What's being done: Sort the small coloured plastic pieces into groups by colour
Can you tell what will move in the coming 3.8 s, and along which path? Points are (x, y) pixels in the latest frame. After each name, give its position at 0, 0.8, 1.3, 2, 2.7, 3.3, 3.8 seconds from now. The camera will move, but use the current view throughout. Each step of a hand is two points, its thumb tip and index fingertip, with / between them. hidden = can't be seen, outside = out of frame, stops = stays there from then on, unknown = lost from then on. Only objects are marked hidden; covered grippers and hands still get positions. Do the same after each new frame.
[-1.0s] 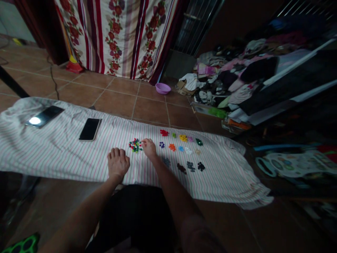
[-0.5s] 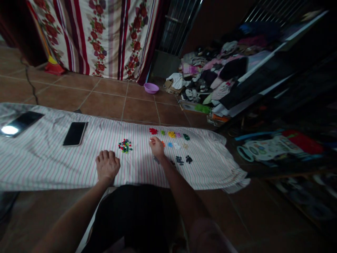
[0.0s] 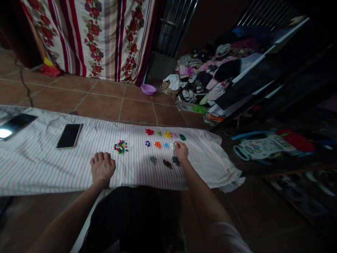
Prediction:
small red plastic piece: hidden hidden hidden (126, 145) (132, 143) (153, 134) (151, 133)
right hand: (177, 146)/(174, 143) (176, 146)/(173, 143) (173, 140)/(170, 138) (127, 147)/(123, 146) (133, 144)/(131, 143) (154, 134)/(153, 133) (153, 133)/(150, 132)

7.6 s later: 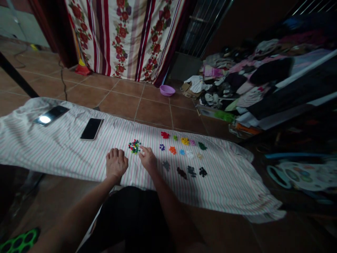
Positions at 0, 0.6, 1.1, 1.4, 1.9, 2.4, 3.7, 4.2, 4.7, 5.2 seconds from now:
small white plastic piece: (139, 153) (139, 153) (138, 150) (141, 150) (172, 150) (194, 152) hidden hidden hidden hidden
right hand: (141, 153)/(140, 147) (138, 152)/(137, 148) (139, 150)/(138, 149) (142, 149)/(142, 150) (174, 151)/(173, 149) (197, 154)/(194, 152) (176, 153)/(172, 150) (144, 163)/(140, 162) (169, 180)/(166, 177) (170, 180)/(165, 177)

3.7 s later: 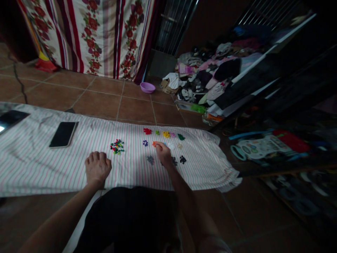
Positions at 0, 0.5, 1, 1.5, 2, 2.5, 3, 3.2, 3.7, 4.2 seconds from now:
right hand: (158, 146)/(154, 145) (128, 161)/(124, 160) (153, 173)/(151, 170) (154, 173)/(150, 170) (154, 172)/(150, 170) (141, 159)/(138, 156) (126, 144)/(121, 141) (125, 144)/(120, 142) (127, 144)/(124, 143) (125, 146)/(121, 144)

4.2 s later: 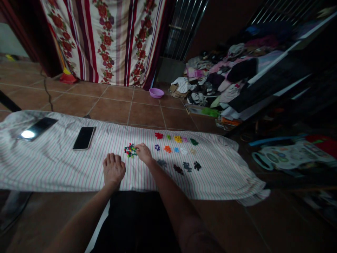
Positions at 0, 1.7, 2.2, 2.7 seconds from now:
small dark green plastic piece: (135, 148) (199, 145) (199, 144) hidden
right hand: (137, 150)/(134, 149) (201, 145)/(201, 144) (200, 144)/(199, 142) (191, 143)/(188, 142)

